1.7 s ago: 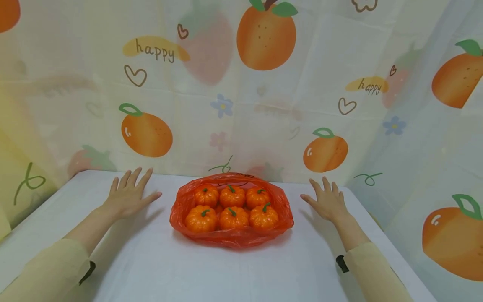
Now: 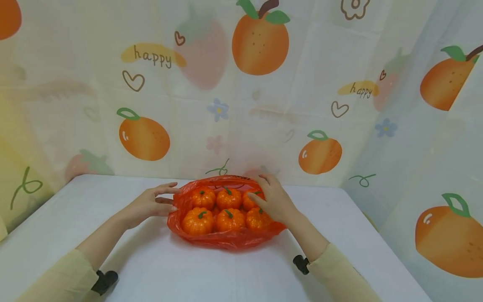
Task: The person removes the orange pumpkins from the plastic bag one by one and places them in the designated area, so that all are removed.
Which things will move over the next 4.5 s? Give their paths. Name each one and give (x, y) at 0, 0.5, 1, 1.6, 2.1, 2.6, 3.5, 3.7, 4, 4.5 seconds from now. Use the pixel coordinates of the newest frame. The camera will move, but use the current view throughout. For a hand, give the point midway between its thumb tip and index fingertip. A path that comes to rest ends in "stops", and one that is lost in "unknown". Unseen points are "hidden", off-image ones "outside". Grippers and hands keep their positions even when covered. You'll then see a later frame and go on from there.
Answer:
small orange pumpkin: (198, 222) (198, 222) (198, 222) (198, 222) (198, 222) (196, 222) (198, 216) (200, 212) (207, 204) (228, 193)
right hand: (245, 187) (217, 197) (198, 211) (193, 217) (192, 220) (191, 220) (192, 213) (194, 209) (201, 200) (222, 190)

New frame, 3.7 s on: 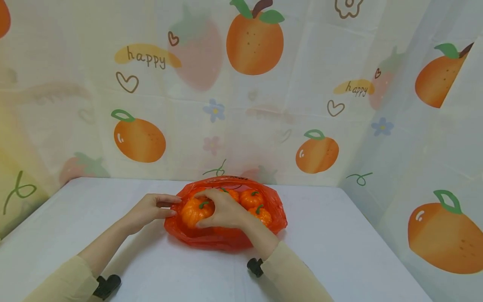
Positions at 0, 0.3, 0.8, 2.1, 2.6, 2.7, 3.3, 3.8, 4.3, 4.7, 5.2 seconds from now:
small orange pumpkin: (197, 213) (203, 205) (225, 194) (286, 183) (294, 182) (295, 182) (297, 186) (296, 194) (295, 199) stops
right hand: (191, 210) (197, 202) (219, 191) (280, 180) (289, 178) (290, 178) (293, 180) (292, 187) (289, 193) stops

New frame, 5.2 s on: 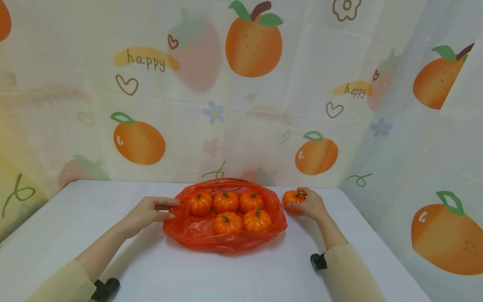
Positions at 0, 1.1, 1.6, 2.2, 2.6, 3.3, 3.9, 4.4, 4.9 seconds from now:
right hand: (288, 196) (291, 180) (274, 180) (252, 187) (241, 192) (226, 201) (220, 210) (219, 215) (218, 219)

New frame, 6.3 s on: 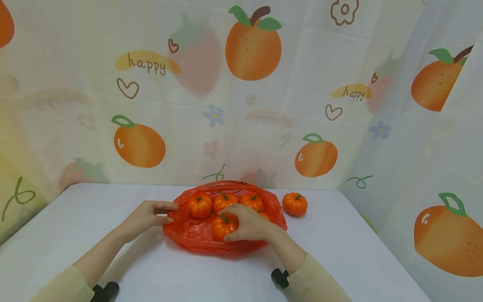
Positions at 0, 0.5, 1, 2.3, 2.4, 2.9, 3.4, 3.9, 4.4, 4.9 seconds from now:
small orange pumpkin: (225, 227) (225, 222) (229, 216) (252, 198) (254, 198) (265, 193) (277, 191) (289, 190) (301, 188) (310, 187)
right hand: (217, 226) (217, 220) (219, 214) (243, 196) (245, 195) (255, 191) (268, 189) (280, 186) (292, 184) (303, 182)

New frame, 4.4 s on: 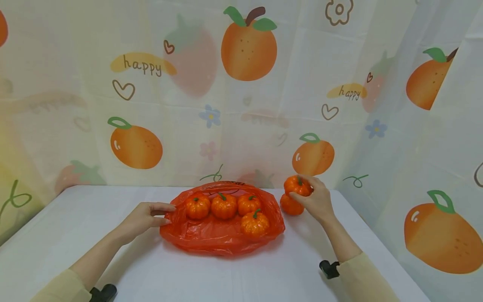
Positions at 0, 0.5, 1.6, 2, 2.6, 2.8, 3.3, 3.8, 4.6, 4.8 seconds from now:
small orange pumpkin: (297, 187) (306, 186) (320, 192) (320, 196) (318, 199) (317, 199) stops
right hand: (289, 183) (299, 182) (314, 186) (315, 190) (312, 193) (311, 194) (310, 196) (310, 198) (313, 190) (314, 188)

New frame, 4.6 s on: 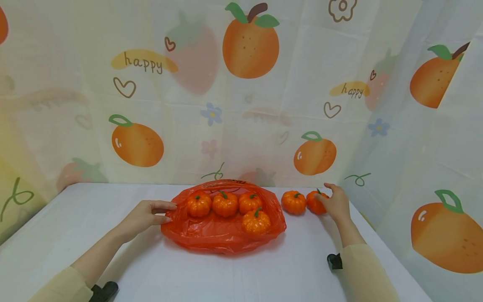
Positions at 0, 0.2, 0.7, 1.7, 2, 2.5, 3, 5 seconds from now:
right hand: (315, 189) (316, 187) (315, 184) (292, 182) (285, 184) (275, 188) (261, 197) (251, 219)

